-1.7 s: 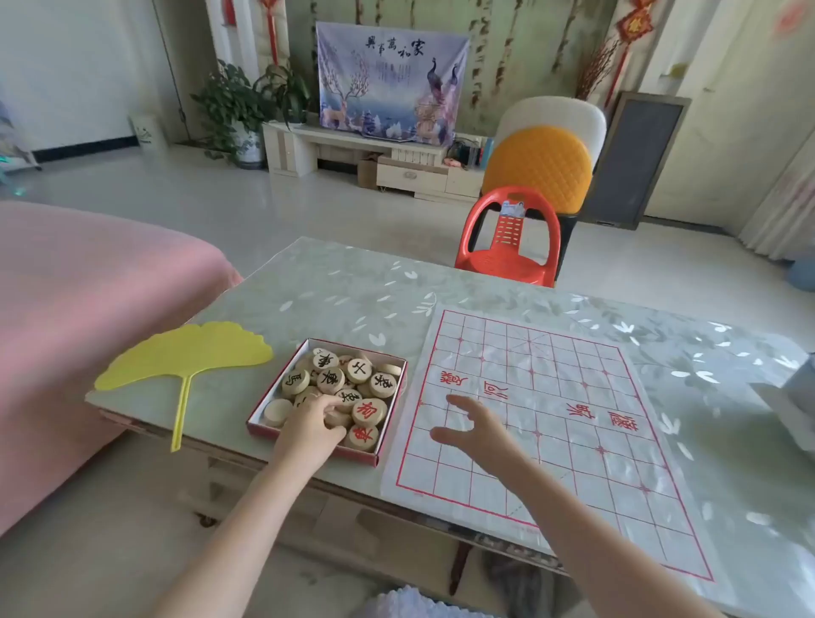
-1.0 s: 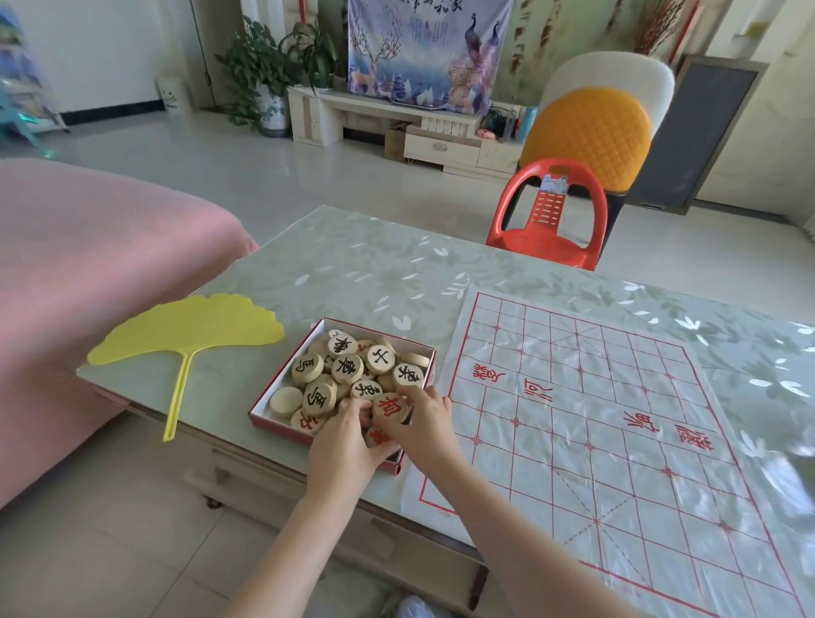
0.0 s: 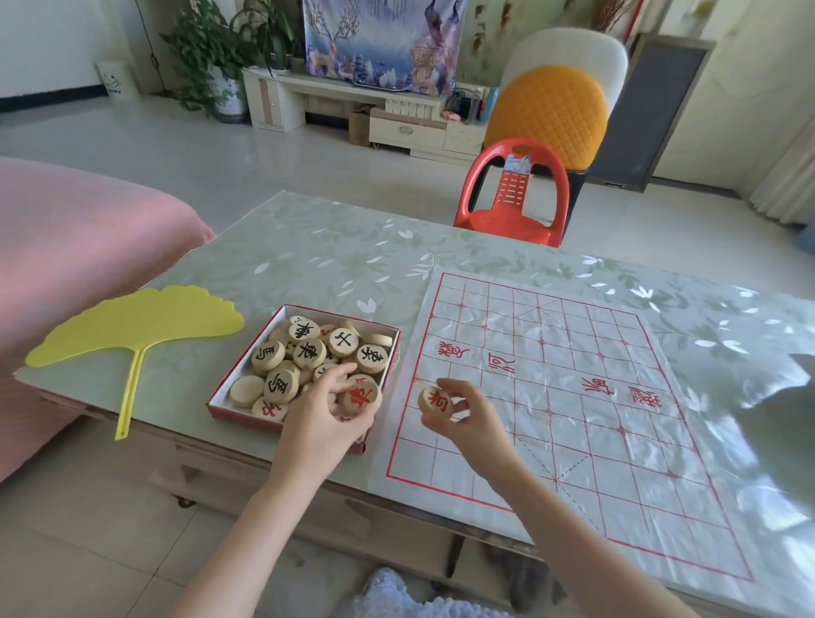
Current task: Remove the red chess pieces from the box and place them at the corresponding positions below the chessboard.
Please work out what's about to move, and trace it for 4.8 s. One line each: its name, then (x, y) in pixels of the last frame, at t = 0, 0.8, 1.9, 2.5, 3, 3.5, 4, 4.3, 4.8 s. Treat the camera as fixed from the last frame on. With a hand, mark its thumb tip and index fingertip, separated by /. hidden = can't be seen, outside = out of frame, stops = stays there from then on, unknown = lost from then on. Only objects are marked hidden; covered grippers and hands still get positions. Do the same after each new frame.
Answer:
red elephant (相) chess piece: (436, 401) (507, 493) (473, 489) stops
red chariot (車) chess piece: (359, 394) (405, 453) (390, 464) stops
red horse (馬) chess piece: hidden (361, 390) (361, 390) (361, 390) (360, 387) (430, 421) (437, 476) (434, 479) (434, 482)
red soldier (兵) chess piece: hidden (351, 427) (351, 427) (351, 427) (347, 418) (354, 407) (415, 393) (423, 377) (418, 371)
left hand: (379, 404)/(360, 364) (426, 480)/(418, 421) (374, 433)/(372, 402) (353, 417)/(334, 409) (363, 417)/(347, 394) (371, 412)/(355, 390) (426, 402)/(419, 375) (434, 382)/(425, 361) (427, 374)/(420, 356)
right hand: (422, 413)/(434, 381) (485, 506)/(492, 459) (442, 482)/(457, 435) (368, 394)/(373, 367) (347, 390)/(366, 362) (415, 425)/(431, 397) (416, 490)/(435, 451) (415, 489)/(435, 452) (420, 494)/(433, 453)

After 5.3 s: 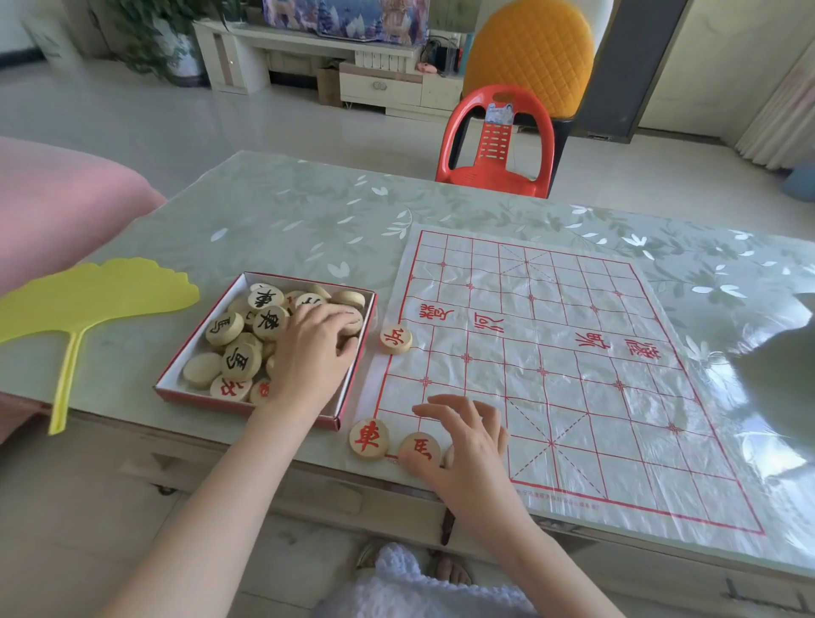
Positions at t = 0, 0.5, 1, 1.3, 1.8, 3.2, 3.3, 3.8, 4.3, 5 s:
red cannon (炮) chess piece: hidden (326, 363) (331, 360) (320, 354) (247, 354) (355, 349) (376, 352) (422, 347) (417, 374) hidden
black elephant (象) chess piece: (297, 346) (297, 346) hidden hidden hidden (421, 370) (439, 373) (571, 381) (546, 381) (514, 326)
left hand: (349, 339)/(356, 319) (313, 376)/(316, 353) (331, 368)/(328, 334) (333, 366)/(313, 334) (270, 370)/(245, 331) (370, 372)/(358, 329) (391, 376)/(380, 331) (437, 371)/(428, 329) (426, 392)/(424, 350) (462, 326)/(465, 304)
right hand: (397, 445)/(406, 405) (383, 411)/(378, 388) (385, 398)/(375, 374) (381, 396)/(370, 374) (328, 378)/(328, 350) (407, 369)/(417, 345) (425, 373)/(434, 347) (555, 372)/(561, 359) (530, 374)/(537, 356) (502, 326)/(514, 310)

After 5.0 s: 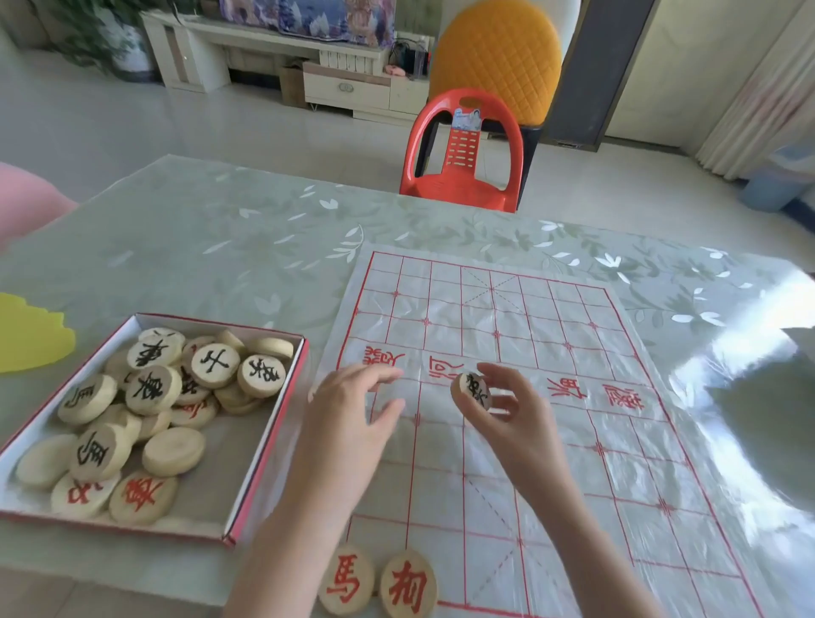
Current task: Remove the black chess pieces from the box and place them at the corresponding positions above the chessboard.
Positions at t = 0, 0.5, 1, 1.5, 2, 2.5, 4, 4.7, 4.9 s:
black elephant (象) chess piece: (471, 391) (437, 255) stops
black advisor (士) chess piece: (214, 364) (214, 364) (214, 364) (214, 364) (222, 364) (225, 344) (519, 266) stops
black elephant (象) chess piece: (261, 375) (261, 375) (261, 375) (261, 375) (262, 375) (271, 367) (556, 277) (553, 273) (549, 273)
left hand: (405, 392)/(409, 362) (391, 367)/(391, 327) (386, 364)/(379, 324) (310, 369)/(307, 337) (229, 391)/(224, 343) (240, 360)/(218, 311) (526, 278)/(520, 253) (510, 274)/(508, 254) (481, 297)/(483, 277)
right hand: (456, 388)/(473, 363) (431, 251)/(440, 260) (422, 262)/(438, 243) (338, 332)/(329, 309) (243, 397)/(250, 353) (244, 397)/(267, 348) (538, 275)/(563, 267) (539, 273)/(562, 256) (519, 284)/(539, 268)

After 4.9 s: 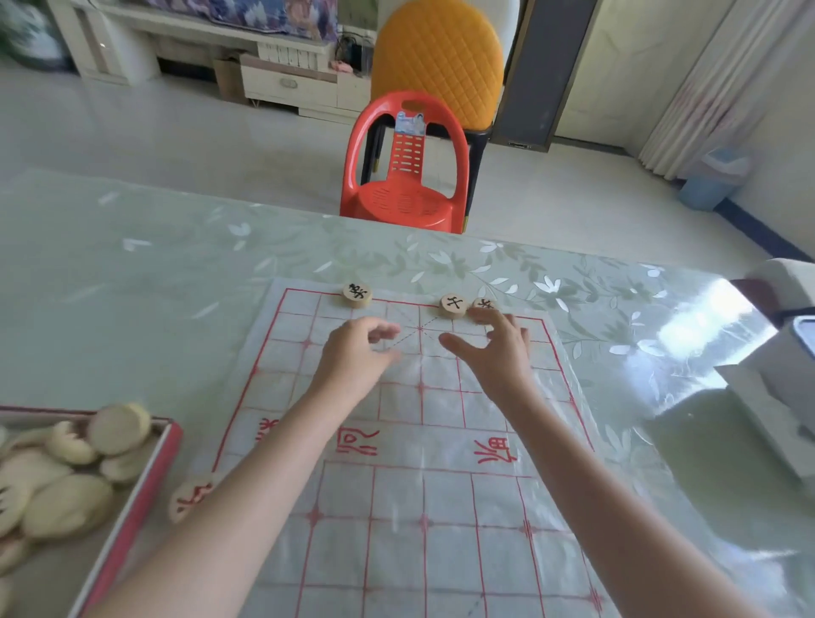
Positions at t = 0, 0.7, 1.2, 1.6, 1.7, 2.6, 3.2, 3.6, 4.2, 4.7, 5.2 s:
black advisor (士) chess piece: hidden hidden (105, 470) (80, 499) (75, 500) outside outside (148, 429) (286, 353) (388, 293) (390, 297)
black soldier (卒) chess piece: hidden hidden hidden hidden hidden (17, 613) (35, 569) (288, 420) (336, 374) stops
left hand: (397, 351)/(400, 326) (84, 485)/(93, 423) (92, 496)/(104, 464) (85, 534)/(65, 488) (78, 541)/(56, 478) outside outside (171, 459)/(151, 393) (302, 373)/(295, 327) (393, 305)/(391, 274) (395, 306)/(395, 277)
right hand: (440, 334)/(465, 311) (149, 495)/(163, 441) (127, 495)/(118, 459) (119, 518)/(115, 464) (119, 518)/(116, 461) outside/(28, 586) outside/(35, 521) (249, 448)/(289, 399) (311, 383)/(346, 349) (401, 363)/(408, 341) (403, 370)/(406, 348)

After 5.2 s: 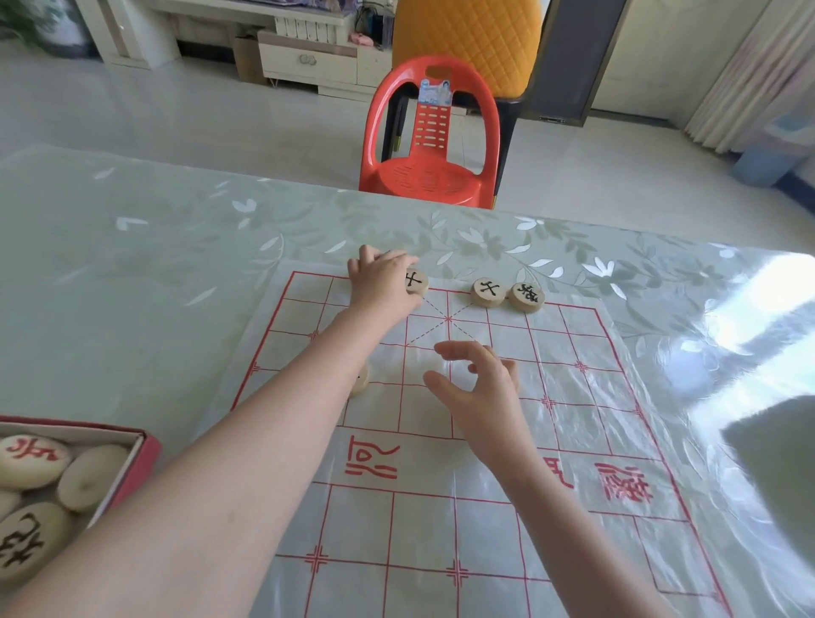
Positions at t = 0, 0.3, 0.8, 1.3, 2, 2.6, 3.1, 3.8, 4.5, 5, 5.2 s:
black cannon (炮) chess piece: (25, 540) (25, 540) (25, 540) (51, 529) outside outside (114, 460) (307, 319) (299, 324) (292, 329) (292, 329)
black general (将) chess piece: (94, 477) (94, 477) (94, 477) (94, 477) (80, 487) (64, 502) (252, 431) (453, 284) (444, 286) stops
left hand: (419, 293)/(419, 258) (360, 298)/(364, 272) outside/(5, 491) (56, 603)/(46, 521) outside outside (146, 494)/(100, 426) (328, 336)/(309, 303) (313, 320)/(283, 294) outside/(12, 460) (44, 506)/(34, 450)
right hand: (430, 371)/(433, 344) (406, 392)/(409, 362) (196, 519)/(191, 472) (67, 519)/(60, 466) (115, 473)/(100, 455) (45, 514)/(87, 459) (220, 449)/(261, 386) (443, 290)/(456, 267) (430, 296)/(432, 264) (114, 489)/(94, 455) (51, 552)/(25, 522)

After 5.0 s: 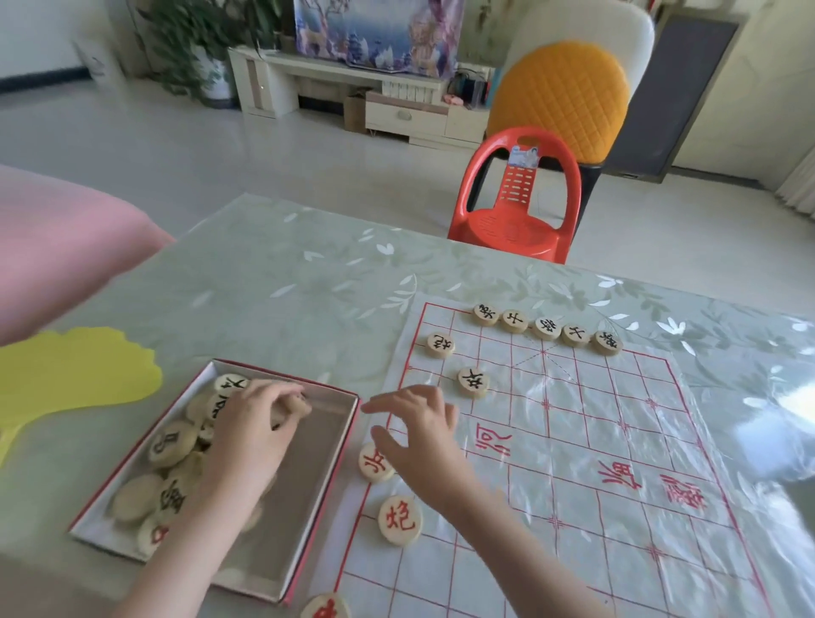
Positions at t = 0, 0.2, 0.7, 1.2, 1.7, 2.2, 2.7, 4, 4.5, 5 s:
red soldier (兵) chess piece: (295, 404) (297, 404) (250, 396) (225, 423) (224, 435) (233, 419) (308, 406) (403, 402) (448, 467) (461, 485)
black chariot (車) chess piece: (260, 472) (260, 472) (260, 472) (270, 465) (261, 472) (280, 429) (368, 393) (431, 305) stops
left hand: (294, 420)/(303, 397) (307, 428)/(304, 395) (265, 413)/(254, 373) (244, 444)/(231, 397) (243, 456)/(233, 409) (253, 444)/(239, 395) (324, 430)/(314, 382) (415, 431)/(408, 380) (466, 487)/(454, 444) (478, 488)/(460, 431)
right hand: (373, 418)/(360, 398) (346, 444)/(330, 427) (314, 450)/(305, 425) (287, 464)/(286, 426) (269, 491)/(251, 448) (289, 435)/(288, 408) (349, 414)/(361, 376) (452, 360)/(443, 342) (514, 446)/(499, 427) (517, 485)/(497, 465)

